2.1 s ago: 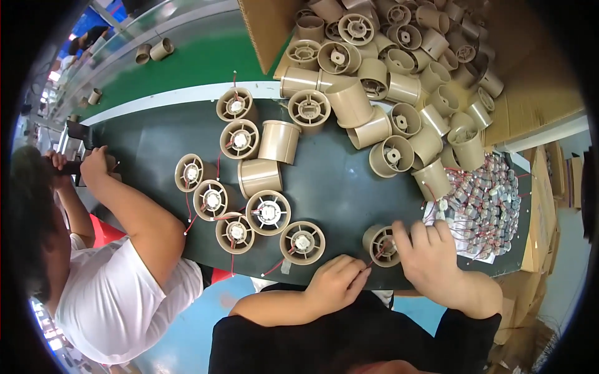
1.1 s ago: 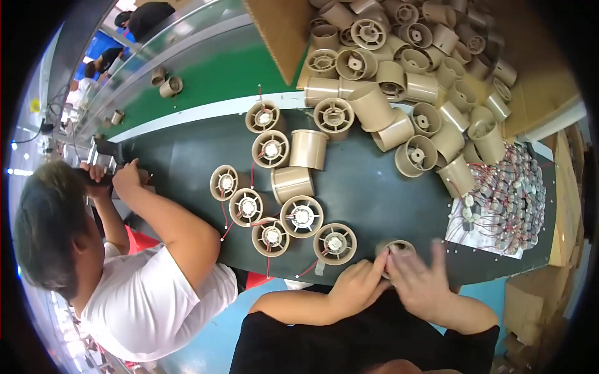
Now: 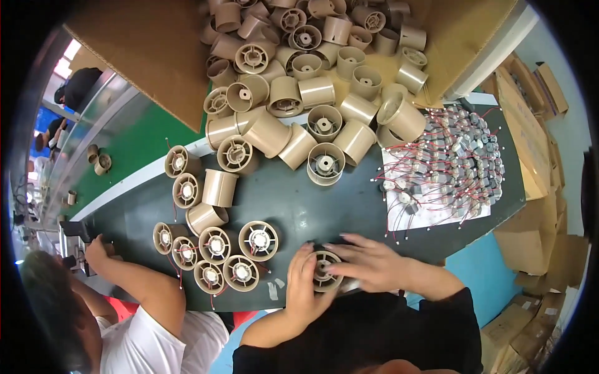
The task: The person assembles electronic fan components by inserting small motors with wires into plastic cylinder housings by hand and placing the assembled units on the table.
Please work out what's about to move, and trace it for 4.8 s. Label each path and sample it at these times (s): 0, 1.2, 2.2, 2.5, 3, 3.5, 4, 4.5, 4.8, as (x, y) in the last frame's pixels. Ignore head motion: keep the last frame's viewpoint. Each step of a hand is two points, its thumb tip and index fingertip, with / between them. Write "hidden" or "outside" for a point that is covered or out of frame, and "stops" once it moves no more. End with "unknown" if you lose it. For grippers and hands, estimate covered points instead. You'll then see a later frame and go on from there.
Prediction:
small motor with red wires: hidden (346, 264) (343, 294) (350, 301) (330, 272) (328, 267) (335, 265) (336, 265) (318, 271)
left hand: (340, 279)/(312, 255) (341, 275)/(285, 252) (332, 310)/(325, 296) (338, 320)/(338, 311) (338, 291)/(302, 255) (334, 291)/(313, 259) (326, 283)/(324, 278) (331, 282)/(323, 284) (326, 287)/(315, 285)
right hand: (355, 270)/(345, 263) (359, 261)/(347, 254) (368, 294)/(343, 294) (367, 301)/(344, 304) (355, 272)/(338, 262) (353, 269)/(334, 259) (352, 272)/(331, 264) (363, 272)/(343, 259) (344, 268)/(317, 259)

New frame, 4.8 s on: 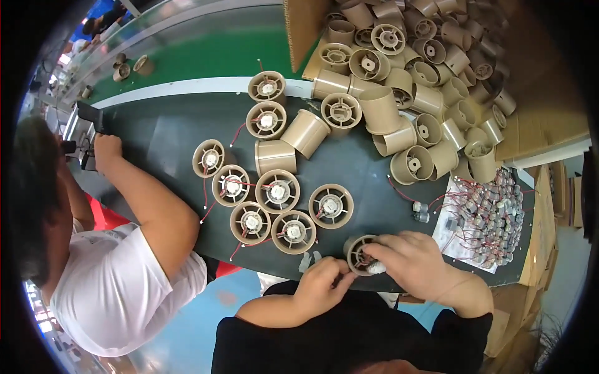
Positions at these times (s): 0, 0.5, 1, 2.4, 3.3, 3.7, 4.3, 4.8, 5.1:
beige cylinder housing: (331, 206) (331, 206) (331, 206) (305, 192) (293, 187) stops
beige cylinder housing: (363, 254) (362, 267) (342, 241) (277, 224) (274, 227) stops
beige cylinder housing: (305, 133) (305, 133) (305, 133) (318, 138) (352, 243) (366, 252) stops
beige housing with motor: (294, 232) (294, 232) (299, 233) (254, 260) stops
small motor with red wires: (370, 257) (356, 250) (342, 242) (278, 224) (274, 227) stops
small motor with red wires: (420, 207) (420, 207) (420, 207) (420, 207) (420, 207) (424, 212) (470, 224) (406, 243) (381, 249)
left hand: (355, 276)/(348, 269) (369, 277)/(359, 249) (347, 267)/(343, 262) (356, 240)/(342, 203) (356, 253)/(333, 227) (370, 264)/(336, 225) (366, 262)/(340, 220) (365, 263)/(337, 223) (364, 266)/(348, 226)
right hand: (387, 264)/(373, 246) (369, 283)/(358, 269) (274, 167)/(248, 157) (340, 146)/(342, 136) (370, 258)/(358, 252) (409, 222)/(417, 209) (480, 215)/(486, 201) (404, 245)/(396, 231) (382, 262)/(372, 251)

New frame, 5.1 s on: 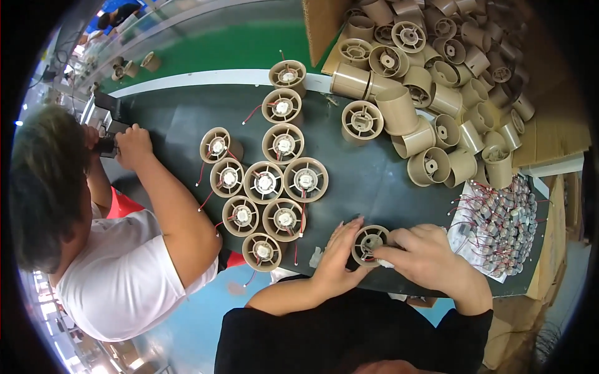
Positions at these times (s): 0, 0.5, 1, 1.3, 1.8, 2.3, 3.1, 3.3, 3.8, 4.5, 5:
beige cylinder housing: (372, 246) (384, 242) (407, 236) (390, 244) (373, 260) (317, 211) (317, 211) (317, 211) (317, 211) (317, 211) hidden
beige cylinder housing: (429, 166) (429, 166) (429, 166) (429, 166) (429, 166) (373, 251) (391, 250) (391, 249) (392, 250) (399, 237) (399, 240)
small motor with red wires: (390, 248) (388, 244) (402, 243) (385, 250) (365, 260) (310, 218) (310, 218) (310, 218) (310, 218) (310, 218) hidden
small motor with red wires: (442, 233) (442, 233) (442, 233) (442, 233) (442, 233) (442, 233) (457, 244) (420, 250) (406, 263) (406, 242) (403, 241)
left hand: (373, 264)/(359, 222) (365, 255)/(365, 243) (360, 262)/(358, 262) (349, 265)/(345, 266) (384, 294)/(388, 259) (370, 271)/(346, 222) (385, 270)/(368, 221) (384, 270)/(372, 224) (380, 269)/(376, 236) (383, 260)/(378, 235) (382, 257)/(382, 236)
right hand: (392, 261)/(382, 250) (388, 260)/(383, 245) (404, 266)/(408, 239) (390, 264)/(386, 247) (388, 259)/(380, 236) (380, 265)/(382, 250) (454, 249)/(454, 232) (426, 262)/(414, 248) (414, 269)/(404, 259) (412, 261)/(408, 247) (410, 254)/(403, 245)

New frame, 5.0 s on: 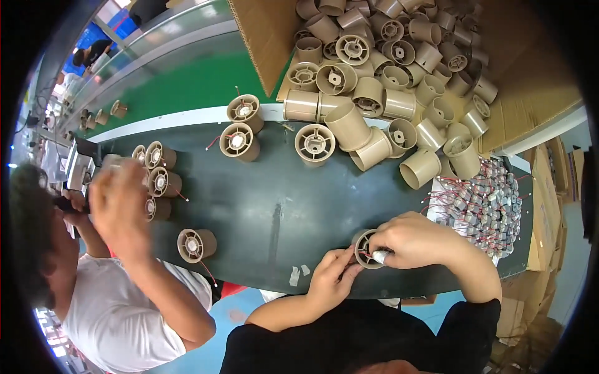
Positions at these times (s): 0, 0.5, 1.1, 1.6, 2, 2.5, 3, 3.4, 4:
beige cylinder housing: (371, 249) (372, 244) (343, 275) (284, 218) (299, 212) stops
beige cylinder housing: (372, 151) (372, 151) (372, 151) (372, 151) (368, 144) (352, 261) (354, 263) (358, 264) (354, 270)
small motor with red wires: (376, 249) (378, 245) (328, 233) (279, 218) (300, 212) stops
small motor with red wires: hidden hidden (447, 220) (447, 220) (480, 215) (394, 257) (374, 287) (367, 270) (368, 272)
left hand: (360, 267)/(356, 247) (344, 274)/(344, 273) (351, 286)/(342, 253) (343, 245)/(337, 220) (376, 169)/(384, 137) (356, 284)/(337, 237) (346, 306)/(343, 296) (356, 290)/(335, 254) (366, 286)/(349, 249)
right hand: (385, 260)/(378, 252) (389, 263)/(379, 247) (354, 287)/(337, 275) (448, 245)/(447, 229) (481, 214)/(479, 213) (391, 264)/(386, 251) (372, 296)/(363, 287) (380, 285)/(366, 271) (373, 286)/(363, 274)

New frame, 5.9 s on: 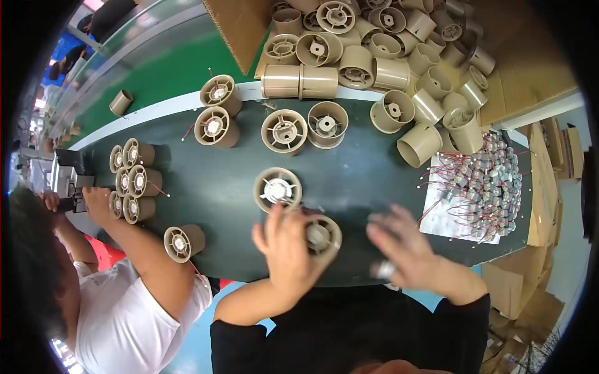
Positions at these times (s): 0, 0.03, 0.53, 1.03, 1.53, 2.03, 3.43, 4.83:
beige cylinder housing: (278, 190) (270, 189) (194, 190) stops
beige cylinder housing: (318, 236) (308, 230) (231, 203) stops
beige cylinder housing: (284, 132) (284, 132) (311, 174) (343, 234) (343, 234) (343, 234) (369, 239) (358, 234)
small motor with red wires: (318, 236) (307, 229) (229, 203) stops
small motor with red wires: hidden hidden hidden (457, 194) (436, 226) (395, 252) (376, 239) (366, 232)
left hand: (330, 241)/(307, 216) (322, 236)/(295, 210) (288, 221)/(238, 200) (366, 270)/(356, 241) (378, 329)/(383, 313) (346, 258)/(326, 225) (357, 261)/(354, 237) (337, 267)/(337, 264)
right hand: (371, 264)/(366, 230) (374, 244)/(364, 213) (321, 201)/(316, 181) (441, 207)/(442, 193) (446, 217)/(441, 228) (386, 259)/(376, 239) (389, 249)/(378, 237) (393, 243)/(372, 229)

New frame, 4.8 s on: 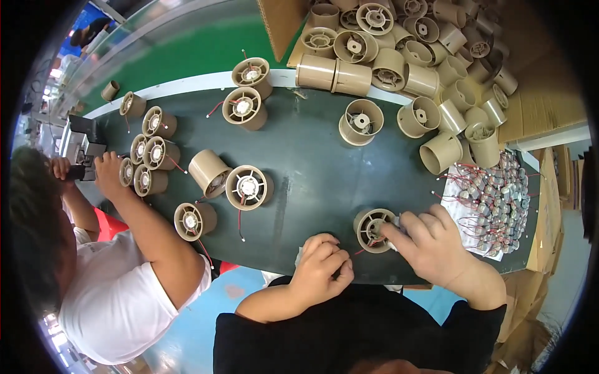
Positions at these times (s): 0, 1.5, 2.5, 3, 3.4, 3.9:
beige cylinder housing: (375, 230) (362, 236) (358, 235) (299, 180) stops
beige cylinder housing: (360, 122) (360, 122) (360, 122) (360, 122) (356, 112) (368, 215)
small motor with red wires: (384, 228) (362, 234) (358, 234) (299, 180) stops
bunch of wired motors: hidden hidden hidden (472, 192) (420, 236) (420, 222)
left hand: (345, 263)/(346, 260) (357, 252)/(349, 214) (353, 248)/(340, 210) (352, 229)/(336, 199) (370, 152)/(370, 104) (369, 228)/(372, 197)
right hand: (403, 243)/(386, 228) (367, 251)/(351, 241) (365, 248)/(352, 227) (449, 200)/(461, 178) (386, 262)/(385, 235) (441, 200)/(446, 177)

